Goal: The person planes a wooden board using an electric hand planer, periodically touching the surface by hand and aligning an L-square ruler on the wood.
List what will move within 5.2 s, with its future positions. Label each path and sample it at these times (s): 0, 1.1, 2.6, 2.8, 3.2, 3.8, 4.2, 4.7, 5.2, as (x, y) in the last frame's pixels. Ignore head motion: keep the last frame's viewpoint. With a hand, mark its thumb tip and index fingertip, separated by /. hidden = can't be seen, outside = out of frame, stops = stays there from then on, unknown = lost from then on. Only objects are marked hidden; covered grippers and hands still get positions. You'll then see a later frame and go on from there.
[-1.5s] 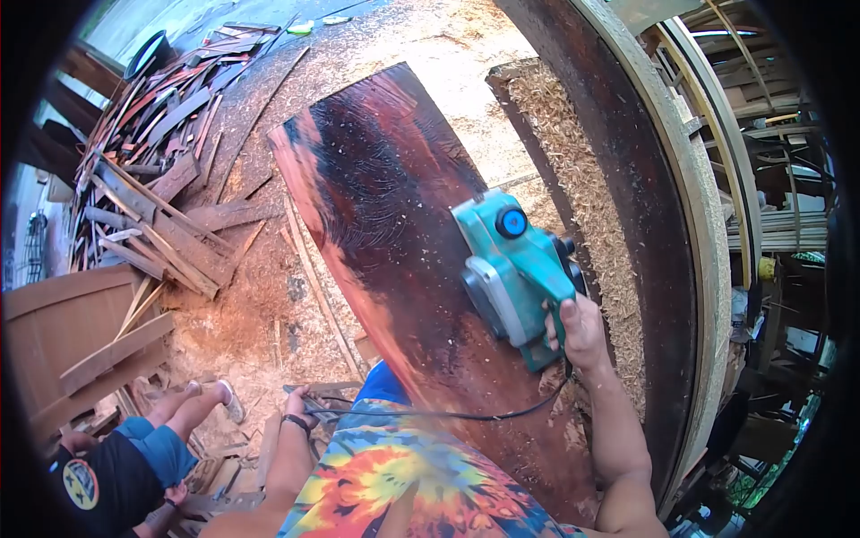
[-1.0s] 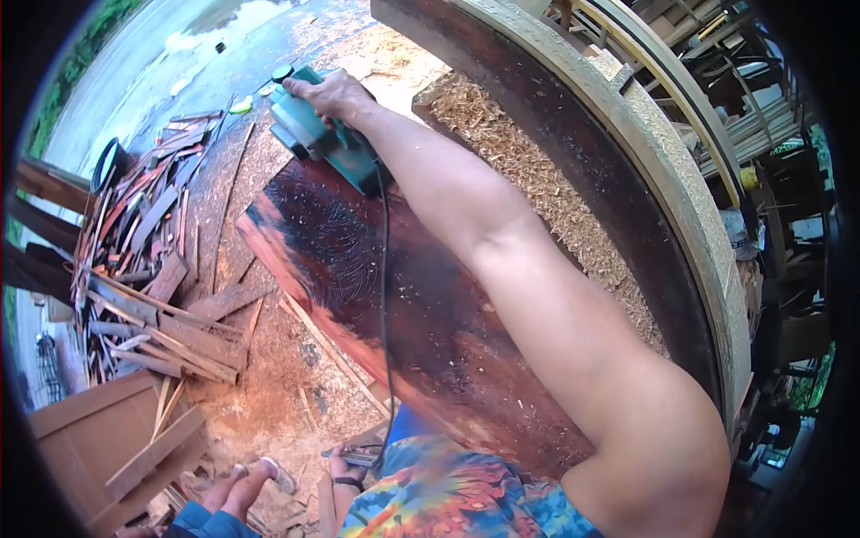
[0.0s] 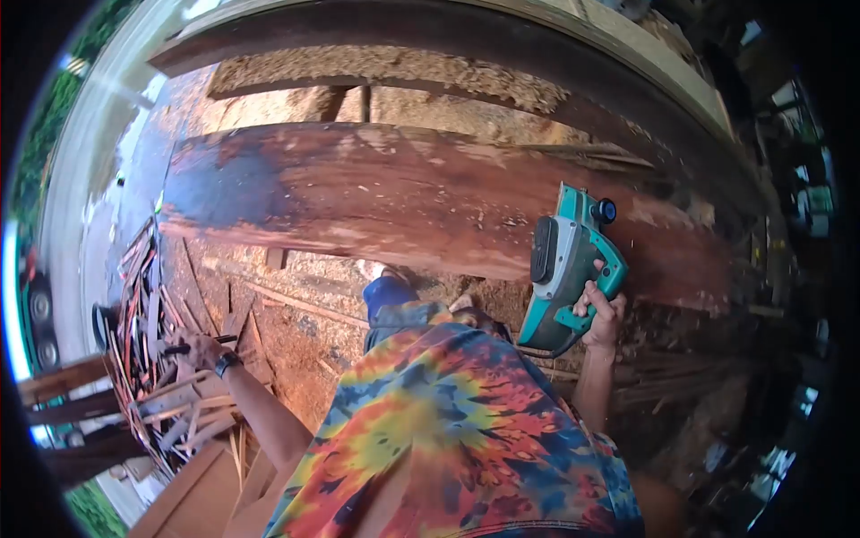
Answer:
teal electric hand planer: (570, 269) (679, 387) (753, 340) (756, 328) (763, 295) (752, 306) (745, 312) (742, 313) (734, 316)
metal L-square ruler: (199, 344) (644, 219) (625, 228) stops
black power cord: (527, 356) (646, 400) (743, 361) (737, 338) (748, 328) (732, 334) (729, 338) (725, 338) (718, 342)
left hand: (180, 325)/(186, 328) (662, 278)/(671, 264) (737, 320)/(735, 311) (722, 340)/(721, 333) (733, 331)/(729, 330) (700, 353)/(694, 356) (702, 361)/(697, 366) (694, 364)/(690, 368) (689, 368)/(684, 372)
right hand: (591, 282)/(596, 261) (683, 393)/(686, 392) (754, 346)/(754, 340) (764, 324)/(760, 322) (776, 284)/(768, 283) (758, 304)/(751, 304) (753, 315)/(746, 313) (748, 314)/(740, 313) (741, 313)/(732, 314)

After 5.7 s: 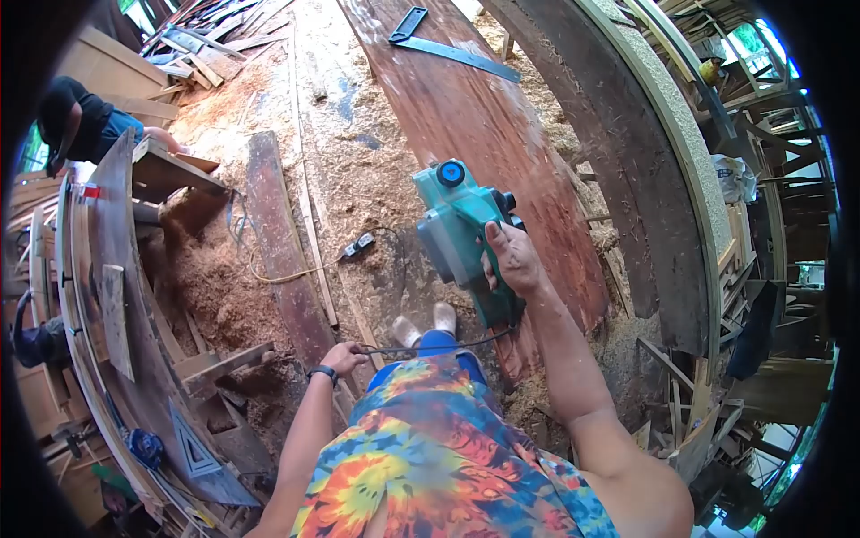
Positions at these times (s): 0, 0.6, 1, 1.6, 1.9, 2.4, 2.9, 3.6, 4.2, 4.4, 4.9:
teal electric hand planer: (469, 239) (425, 137) (419, 101) (411, 80) (391, 53) (352, 2) outside outside outside stops
metal L-square ruler: (443, 52) (443, 52) (445, 55) (473, 46) stops
black power cord: (433, 348) (428, 231) hidden hidden hidden (374, 86) (324, 29) outside outside outside outside
left hand: (367, 358)/(361, 354) (349, 216)/(346, 213) (400, 50)/(402, 27) (377, 18)/(361, 18) (360, 160)/(360, 162) (371, 151)/(375, 155) (309, 78)/(310, 85) (306, 28)/(304, 36) outside/(302, 6) outside outside
right hand: (492, 222)/(482, 246) (432, 108)/(431, 141) (415, 95)/(423, 123) (401, 79)/(413, 107) (383, 46)/(393, 73) outside/(357, 13) outside outside outside outside outside

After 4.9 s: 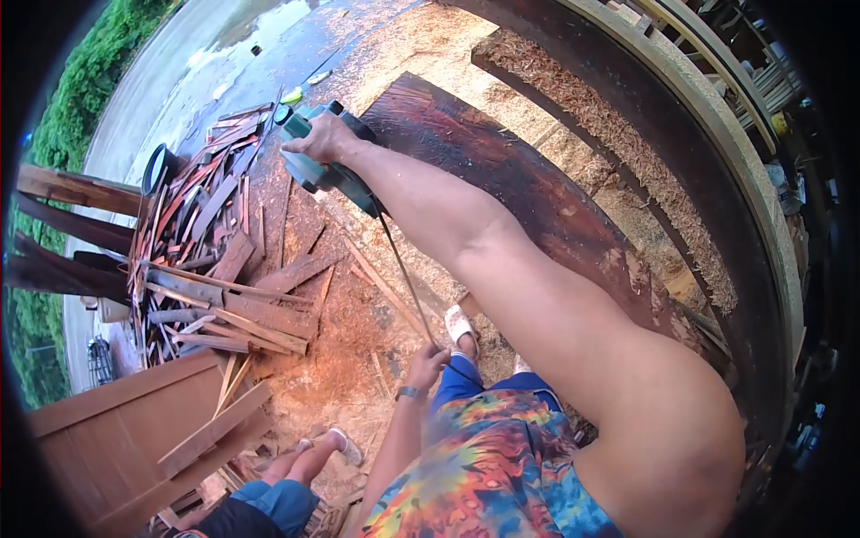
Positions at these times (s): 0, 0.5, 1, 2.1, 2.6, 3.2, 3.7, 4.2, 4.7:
teal electric hand planer: (327, 155) (556, 316) (639, 529) outside outside outside (724, 503) (730, 473) (713, 460)
black power cord: (406, 278) (528, 393) outside outside (675, 520) (687, 523) (695, 510) (701, 499) (706, 487)
left hand: (448, 348)/(450, 354) (465, 378)/(462, 376) (603, 463)/(623, 455) (673, 506)/(685, 499) (685, 510)/(698, 505) (697, 506)/(703, 499) (702, 498)/(702, 495) stops
right hand: (283, 149)/(312, 144) (571, 374)/(578, 353) (638, 537)/(643, 531) outside outside outside (731, 500)/(729, 499) (731, 470)/(731, 469) (714, 456)/(713, 452)

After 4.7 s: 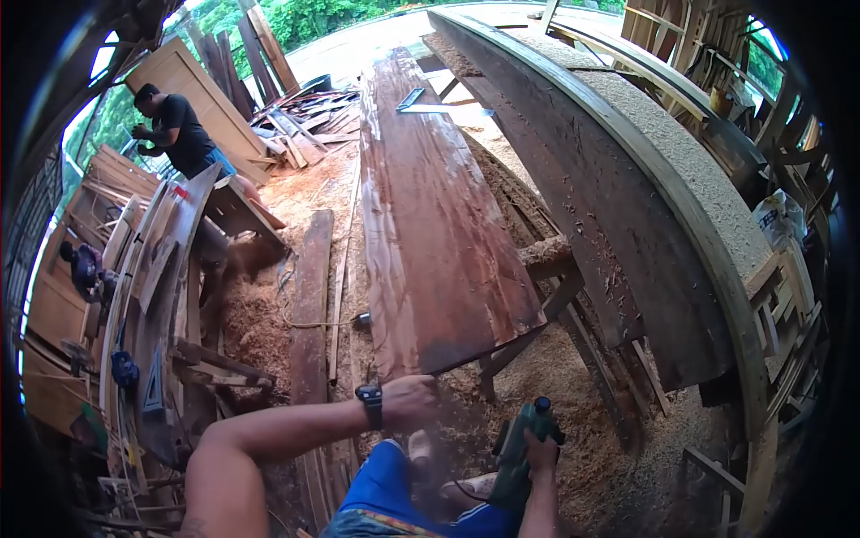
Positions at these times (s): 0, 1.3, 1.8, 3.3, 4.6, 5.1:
teal electric hand planer: (524, 455) (497, 424) stops
black power cord: (464, 491) (462, 407) (466, 399) (473, 395) (447, 386) (455, 422)
left hand: (423, 420)/(426, 413) (443, 400)/(447, 392) (449, 399)/(452, 391) (445, 401)/(443, 390) (452, 422)/(454, 416) (434, 414)/(434, 407)
right hand: (525, 430)/(528, 427) (496, 393)/(498, 399) (497, 393)/(499, 399) (502, 384)/(504, 393) (508, 389)/(502, 397) (501, 390)/(496, 398)

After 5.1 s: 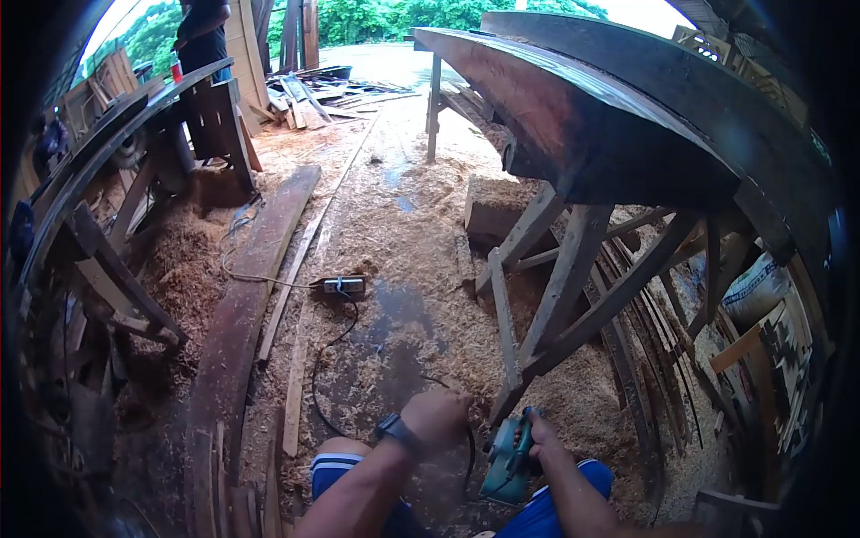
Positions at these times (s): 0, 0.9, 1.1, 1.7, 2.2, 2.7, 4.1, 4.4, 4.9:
teal electric hand planer: (512, 457) hidden hidden outside outside outside outside outside outside
black power cord: (470, 451) hidden hidden outside (540, 92) (176, 105) (380, 33) (302, 52) (260, 23)
left hand: (461, 425)/(460, 413) outside/(316, 527) outside (219, 464)/(219, 473) (245, 321)/(244, 364) (182, 335)/(176, 379) (261, 140)/(236, 182) (224, 206)/(205, 246) (244, 201)/(218, 229)

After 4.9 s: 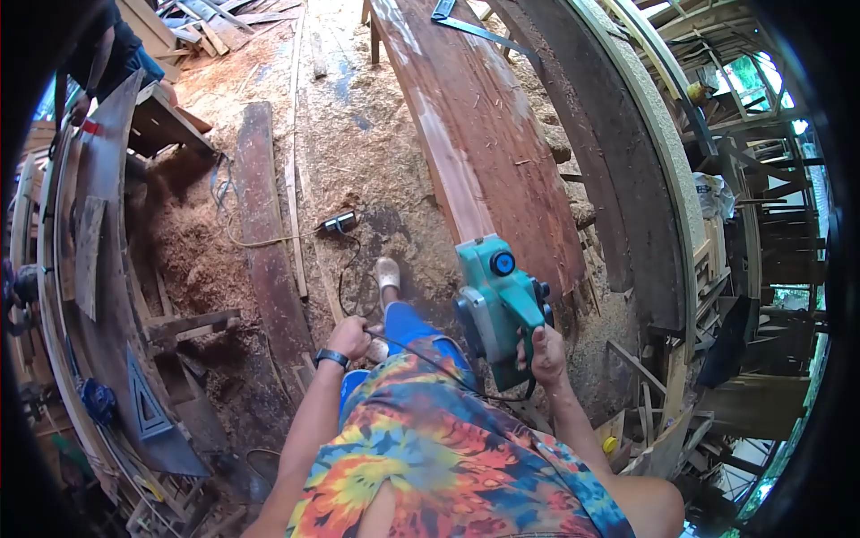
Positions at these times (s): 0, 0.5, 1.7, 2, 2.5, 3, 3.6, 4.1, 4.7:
teal electric hand planer: (500, 309) (447, 133) outside outside outside outside outside outside outside
black power cord: (437, 367) (414, 243) (352, 3) outside (330, 3) (342, 4) outside outside outside
left hand: (378, 328)/(364, 334) (355, 237)/(344, 251) (328, 53)/(324, 63) (314, 18)/(314, 26) (299, 35)/(292, 42) (325, 31)/(325, 34) (318, 5)/(317, 12) outside/(303, 5) outside/(321, 3)
right hand: (541, 327)/(520, 334) (475, 120)/(465, 150) outside outside outside outside outside outside outside

